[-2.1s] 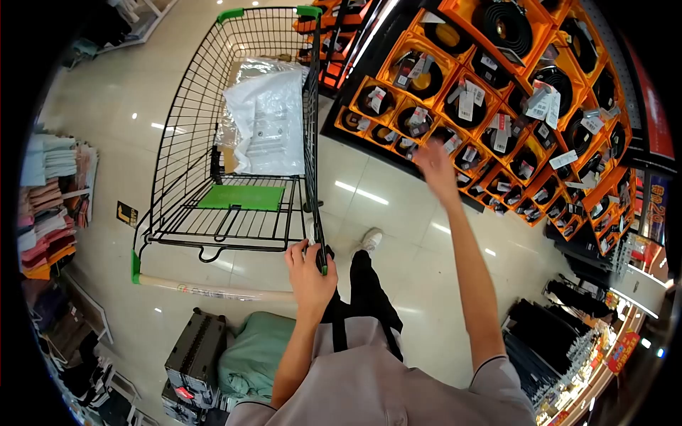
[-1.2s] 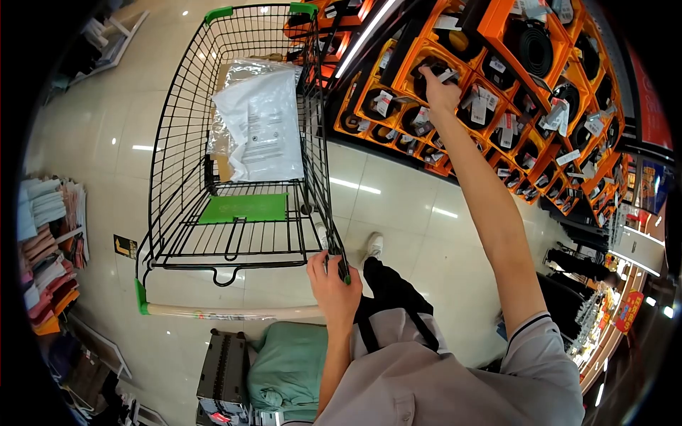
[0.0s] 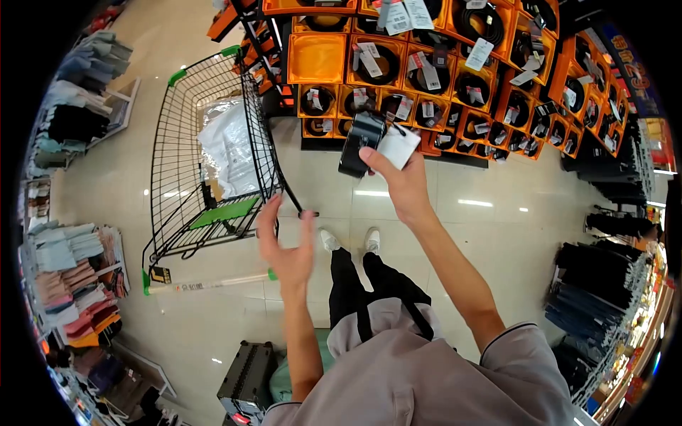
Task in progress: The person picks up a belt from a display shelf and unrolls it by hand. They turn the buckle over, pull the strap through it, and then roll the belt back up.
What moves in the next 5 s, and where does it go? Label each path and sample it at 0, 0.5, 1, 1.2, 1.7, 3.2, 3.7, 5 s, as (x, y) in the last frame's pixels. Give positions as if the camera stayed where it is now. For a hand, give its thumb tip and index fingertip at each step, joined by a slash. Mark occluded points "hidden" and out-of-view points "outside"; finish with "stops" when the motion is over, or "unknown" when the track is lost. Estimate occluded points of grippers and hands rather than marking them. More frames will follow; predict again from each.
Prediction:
black leather belt with buckle and tags: (363, 144) (493, 234) (538, 277) (549, 286) (590, 315) (482, 324) (433, 269) (394, 208)
left hand: (309, 213)/(282, 199) (485, 248)/(484, 210) (540, 286)/(549, 259) (552, 298)/(570, 273) (574, 319)/(604, 298) (479, 337)/(489, 281) (397, 229)/(406, 239) (215, 185)/(331, 136)
right hand: (364, 153)/(369, 151) (492, 248)/(484, 234) (531, 296)/(519, 274) (546, 289)/(533, 281) (594, 309)/(619, 263) (568, 283)/(569, 242) (487, 280)/(464, 247) (426, 277)/(432, 265)

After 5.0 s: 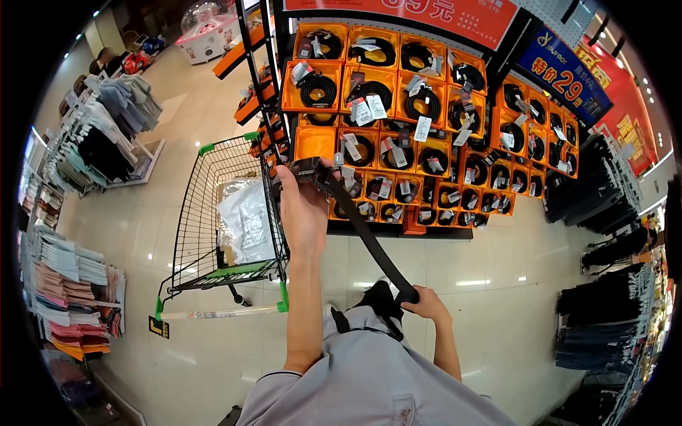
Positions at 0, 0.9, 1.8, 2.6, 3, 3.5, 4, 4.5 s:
black leather belt with buckle and tags: (359, 226) (337, 222) (375, 233) (401, 227) (419, 222) (404, 216) (410, 218) (431, 205)
left hand: (275, 169)/(316, 161) (195, 142)/(223, 130) (284, 181)/(379, 157) (427, 242)/(398, 189) (446, 228)/(423, 191) (426, 216)/(405, 182) (425, 225)/(415, 182) (436, 226)/(409, 181)
right hand: (404, 307)/(409, 298) (446, 340)/(447, 347) (452, 174)/(394, 173) (450, 195)/(415, 207) (480, 232)/(436, 219) (435, 228)/(409, 205) (413, 227)/(425, 202) (460, 190)/(459, 178)

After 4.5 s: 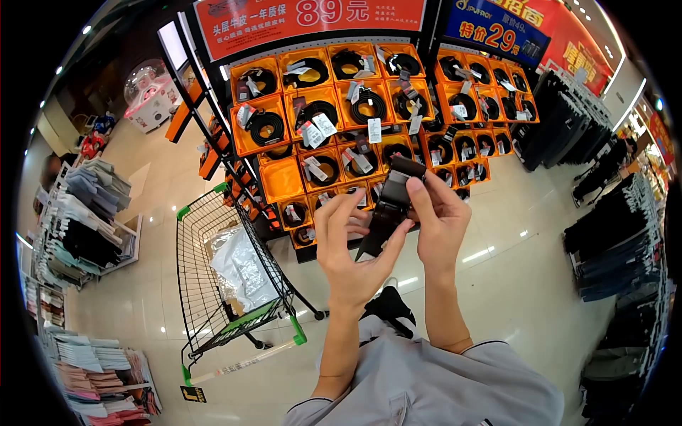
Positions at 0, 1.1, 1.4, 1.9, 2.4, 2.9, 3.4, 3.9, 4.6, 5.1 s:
black leather belt with buckle and tags: (391, 206) (388, 212) (372, 225) (369, 241) (363, 241) (381, 245) (362, 250) (356, 249) (380, 227) (386, 219)
left hand: (402, 222)/(362, 192) (391, 223)/(398, 235) (377, 225)/(382, 228) (322, 231)/(375, 217) (329, 218)/(379, 229) (343, 216)/(401, 230) (319, 230)/(373, 231) (307, 234)/(361, 231) (358, 224)/(384, 254) (376, 228)/(388, 249)
right hand: (414, 182)/(411, 170) (405, 201)/(403, 177) (386, 240)/(380, 218) (400, 244)/(382, 244) (401, 253)/(404, 230) (385, 266)/(400, 209) (368, 272)/(379, 213) (359, 272)/(373, 214) (439, 212)/(401, 233) (410, 225)/(411, 209)

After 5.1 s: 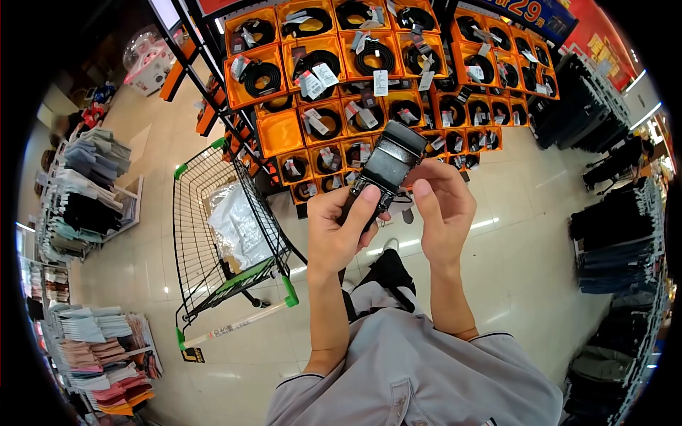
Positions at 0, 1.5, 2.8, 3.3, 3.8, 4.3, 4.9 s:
black leather belt with buckle and tags: (382, 176) (379, 224) (367, 239) (374, 215) (382, 208) (383, 197) (316, 193)
left hand: (368, 186)/(382, 213) (399, 232)/(372, 207) (388, 257)/(360, 216) (391, 231)/(373, 205) (395, 217)/(377, 203) (363, 206)/(397, 184) (258, 185)/(305, 145)
right hand: (410, 186)/(413, 167) (397, 242)/(399, 207) (394, 269)/(385, 227) (398, 228)/(391, 201) (412, 217)/(399, 193) (410, 192)/(401, 175) (365, 225)/(336, 266)

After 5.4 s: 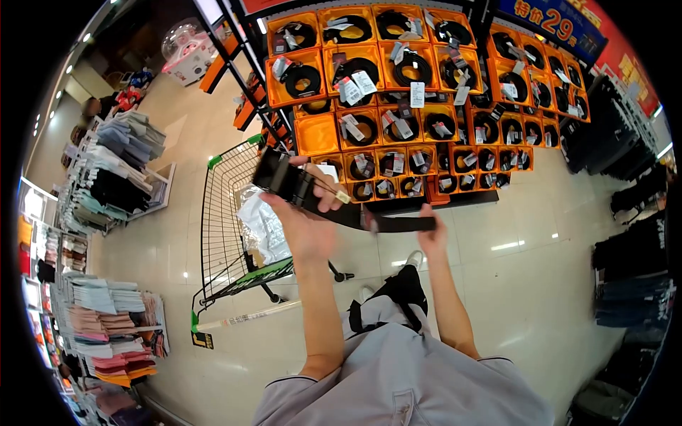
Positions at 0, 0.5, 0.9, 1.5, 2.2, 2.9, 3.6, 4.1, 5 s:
black leather belt with buckle and tags: (350, 215) (397, 253) (417, 291) (425, 273) (418, 304) (405, 294) (387, 264) (406, 275) (415, 279)
left hand: (249, 197)/(299, 157) (245, 178)/(285, 163) (271, 172)/(310, 170) (313, 184)/(330, 188) (330, 169)/(362, 195) (356, 174)/(384, 197) (367, 195)/(366, 200) (327, 178)/(375, 183) (365, 190)/(390, 204)
right hand: (433, 213)/(428, 204) (546, 242)/(542, 240) (565, 204)/(570, 187) (502, 149)/(499, 141) (412, 203)/(411, 178) (387, 238)/(391, 215) (404, 236)/(405, 210) (428, 197)/(430, 176) (419, 206)/(413, 193)

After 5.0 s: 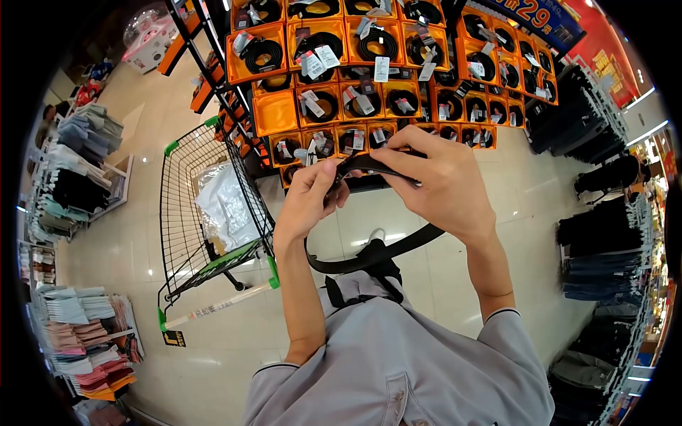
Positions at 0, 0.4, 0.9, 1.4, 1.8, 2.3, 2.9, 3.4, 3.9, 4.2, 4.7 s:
black leather belt with buckle and tags: (389, 250) (392, 242) (390, 247) (402, 265) (400, 260) (390, 236) (394, 230) (400, 245) (406, 248) (408, 259) (405, 243)
left hand: (330, 157)/(356, 173) (338, 166)/(359, 175) (341, 161)/(364, 185) (340, 154)/(362, 194) (337, 148)/(374, 182) (354, 170)/(376, 169) (353, 157)/(373, 167) (348, 149)/(363, 166) (344, 146)/(368, 171) (351, 154)/(370, 179) (362, 167)/(372, 179)
right hand: (389, 171)/(384, 157) (388, 182)/(379, 165) (396, 174)/(400, 157) (386, 163)/(390, 149) (386, 156)/(389, 142) (386, 176)/(385, 163) (387, 157)/(390, 143) (380, 164)/(378, 146) (392, 142)/(390, 129) (392, 147)/(389, 136) (394, 169)/(389, 157)

